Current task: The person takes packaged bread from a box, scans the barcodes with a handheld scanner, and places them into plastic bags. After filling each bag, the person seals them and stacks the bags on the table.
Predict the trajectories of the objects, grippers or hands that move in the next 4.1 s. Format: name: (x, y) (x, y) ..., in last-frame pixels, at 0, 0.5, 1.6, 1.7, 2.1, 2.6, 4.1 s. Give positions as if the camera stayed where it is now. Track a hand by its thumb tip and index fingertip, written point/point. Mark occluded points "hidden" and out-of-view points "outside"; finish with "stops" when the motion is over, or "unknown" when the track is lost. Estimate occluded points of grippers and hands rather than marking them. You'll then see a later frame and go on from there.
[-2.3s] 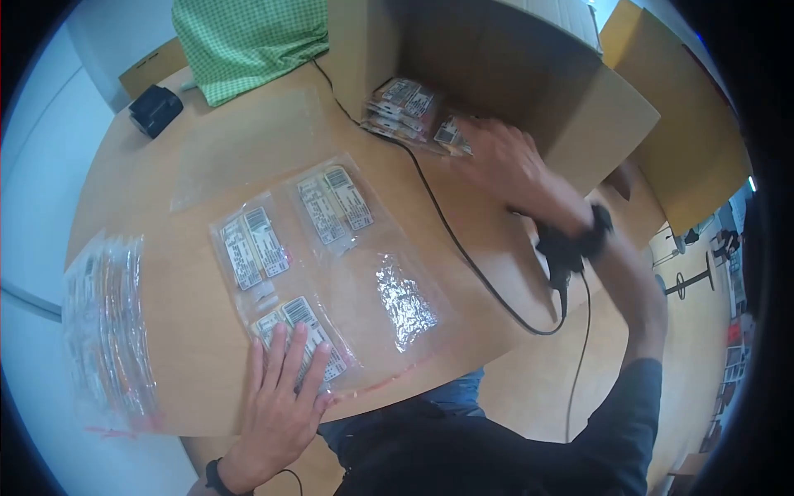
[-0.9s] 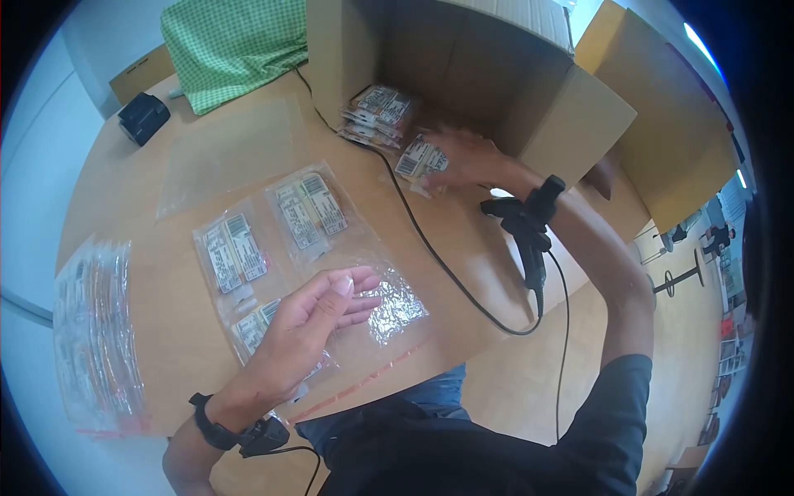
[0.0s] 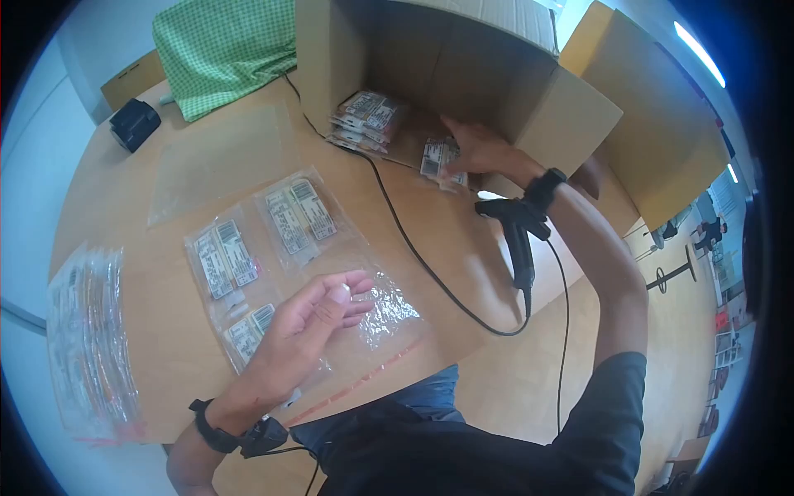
packaged toast slice: (444, 161) (411, 153) (374, 242) (383, 234) (382, 257) (258, 293) (232, 303)
black handheld barcode scanner: (515, 236) (515, 236) (515, 236) (515, 236) (515, 236) (515, 236) (488, 230)
right hand: (447, 157)/(449, 121) (431, 131)/(437, 116) (431, 294)/(428, 272) (405, 323)/(398, 311) (406, 331)/(392, 251) (461, 346)/(478, 290) (475, 233)/(484, 194)

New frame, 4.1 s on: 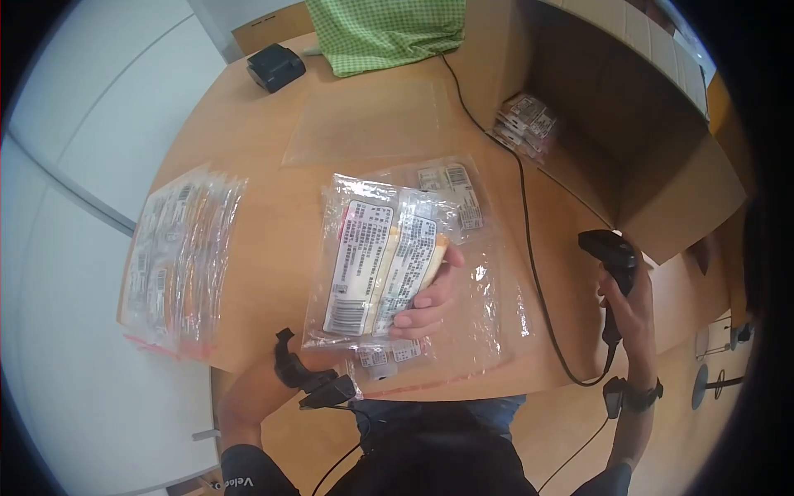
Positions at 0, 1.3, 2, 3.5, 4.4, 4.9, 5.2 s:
packaged toast slice: (382, 269) (512, 344) (554, 386) (455, 294) (561, 263) (586, 276) (570, 270)
left hand: (363, 223)/(459, 262) (471, 385)/(485, 338) (472, 415)/(513, 361) (385, 248)/(418, 258) (383, 275)/(360, 213) (436, 369)/(433, 298) (471, 321)/(454, 243)
right hand: (604, 272)/(620, 236) (548, 340)/(546, 310) (622, 337)/(571, 303) (497, 349)/(526, 272) (603, 301)/(587, 266) (600, 325)/(617, 288) (585, 320)/(603, 283)

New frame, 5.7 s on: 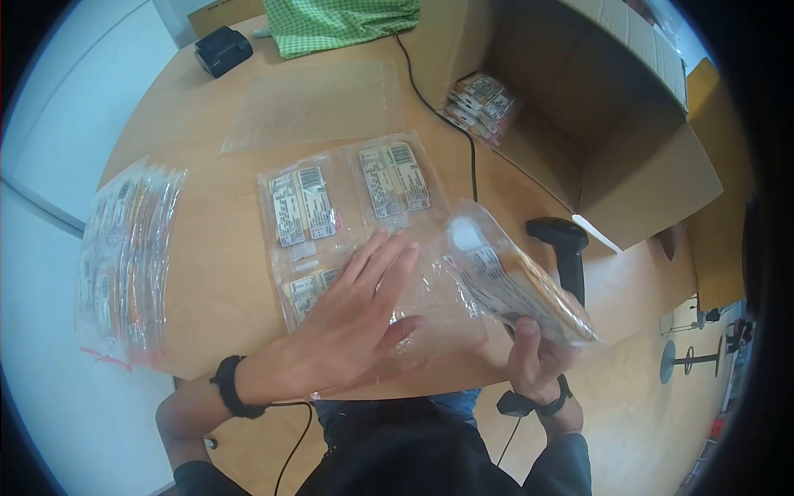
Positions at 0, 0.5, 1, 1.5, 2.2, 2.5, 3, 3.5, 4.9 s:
packaged toast slice: (515, 279) (515, 269) (455, 321) (403, 320) (434, 349) (449, 375) (417, 368) (397, 340) (414, 302)
left hand: (418, 318)/(418, 246) (419, 332)/(424, 269) (424, 385)/(446, 323) (396, 316)/(418, 326) (426, 367)/(413, 338) (422, 398)/(417, 369) (430, 379)/(401, 341) (388, 358)/(354, 335) (382, 381)/(368, 338)
right hand: (514, 322)/(541, 290) (515, 314)/(537, 282) (472, 350)/(481, 329) (429, 380)/(418, 352) (461, 354)/(484, 302) (436, 389)/(449, 344) (462, 292)/(443, 327) (435, 318)/(422, 308) (442, 308)/(459, 240)

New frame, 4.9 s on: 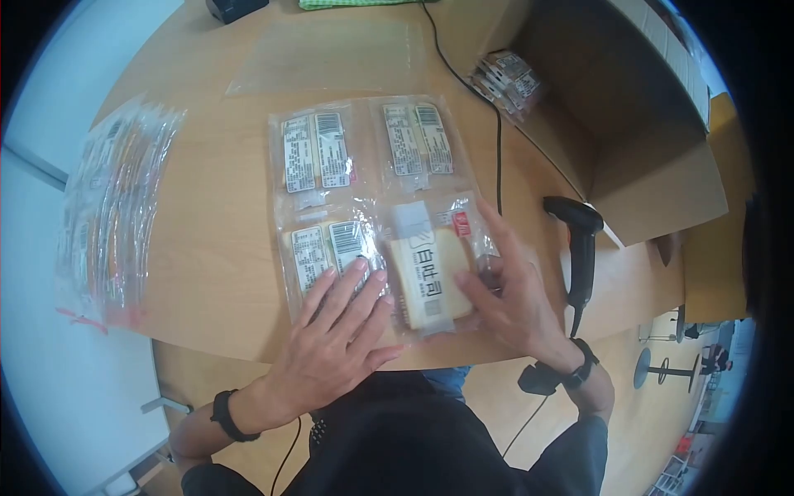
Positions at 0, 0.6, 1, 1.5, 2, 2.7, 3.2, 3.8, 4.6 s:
packaged toast slice: (434, 267) (419, 236) (425, 240) (456, 217) (457, 209) (428, 246) (421, 256) (458, 317) (460, 287)
black handheld barcode scanner: (579, 238) (579, 238) (583, 237) (524, 313) (500, 315) (555, 235) stops
left hand: (391, 352)/(382, 302) (400, 319)/(415, 262) (404, 235)/(416, 213) (440, 225)/(440, 193) (437, 225)/(435, 184) (412, 251)/(397, 177) (398, 268)/(401, 195) (409, 289)/(399, 189) (420, 327)/(416, 258)
right hand: (465, 275)/(486, 206) (403, 376)/(417, 329) (577, 259)/(598, 233) (517, 349)/(556, 266) (504, 349)/(534, 265) (547, 254)/(576, 203) (545, 288)/(595, 241) (514, 299)/(486, 276) (509, 282)/(512, 239)

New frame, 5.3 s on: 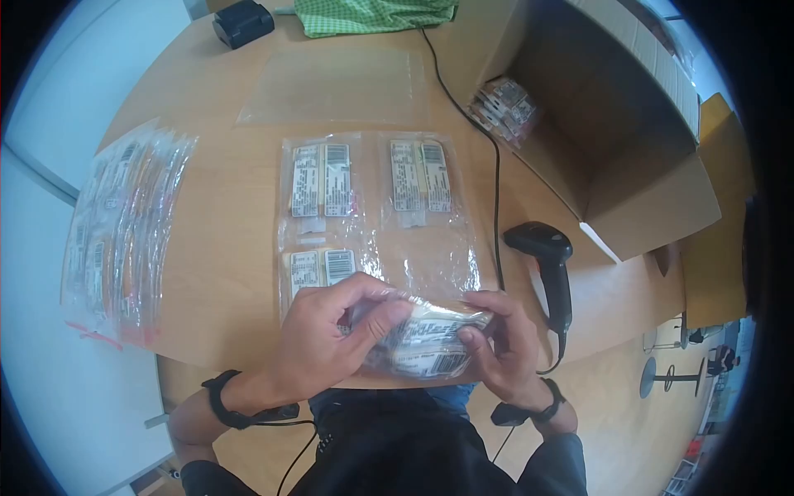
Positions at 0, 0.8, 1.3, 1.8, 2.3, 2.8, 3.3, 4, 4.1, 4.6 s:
packaged toast slice: (424, 337) (446, 336) (409, 291) (423, 294) (426, 299) (433, 373) (415, 396) (516, 303) (524, 308) (468, 290)
left hand: (395, 306)/(390, 305) (423, 324)/(413, 305) (385, 263)/(384, 262) (392, 269)/(397, 269) (377, 291)/(383, 293) (415, 354)/(401, 336) (395, 393)/(385, 376) (407, 327)/(400, 310) (408, 328)/(401, 311) (460, 295)/(460, 275)
right hand: (457, 330)/(467, 293) (500, 315)/(493, 300) (477, 280)/(447, 276) (485, 286)/(460, 275) (493, 294)/(486, 279) (469, 393)/(468, 348) (458, 396)/(454, 367) (555, 317)/(557, 281) (559, 323)/(563, 286) (552, 280)/(595, 242)

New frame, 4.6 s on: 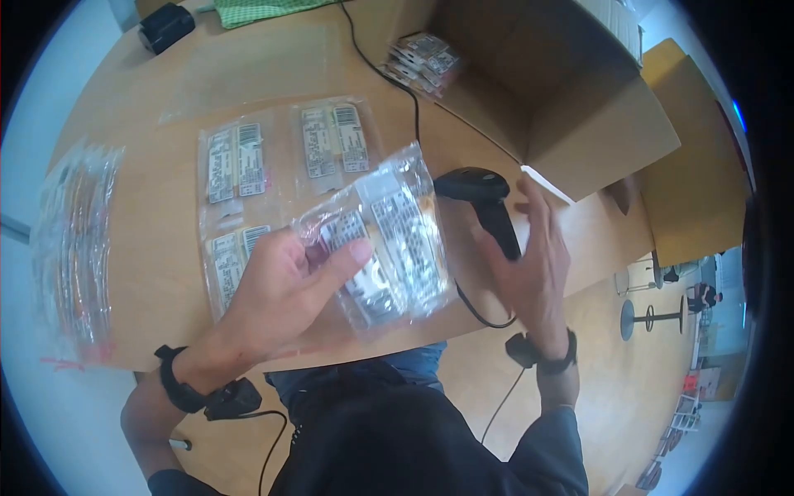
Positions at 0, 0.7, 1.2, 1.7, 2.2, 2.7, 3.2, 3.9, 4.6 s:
packaged toast slice: (382, 242) (367, 215) (414, 224) (395, 415) (374, 296) (364, 253) (354, 286) (341, 308) (289, 341)
black handheld barcode scanner: (489, 208) (476, 252) (527, 219) (527, 219) (527, 219) (527, 219) (527, 219) (527, 219) hidden
clear plastic bag containing bread packets: (300, 221) (300, 221) (300, 221) (302, 218) (302, 219) (301, 223) (292, 249) (280, 264) (249, 277)
left hand: (369, 248)/(374, 228) (356, 197)/(370, 203) (388, 228)/(406, 240) (342, 296)/(339, 288) (346, 307)/(349, 293) (290, 388)/(282, 317) (259, 371)/(235, 370) (251, 354)/(281, 355) (213, 366)/(224, 353)
right hand: (490, 224)/(531, 174) (483, 285)/(490, 209) (430, 307)/(404, 281) (437, 444)/(424, 446) (394, 385)/(379, 372) (400, 352)/(394, 305) (405, 347)/(415, 338) (388, 365)/(397, 347) (348, 183)/(349, 159)

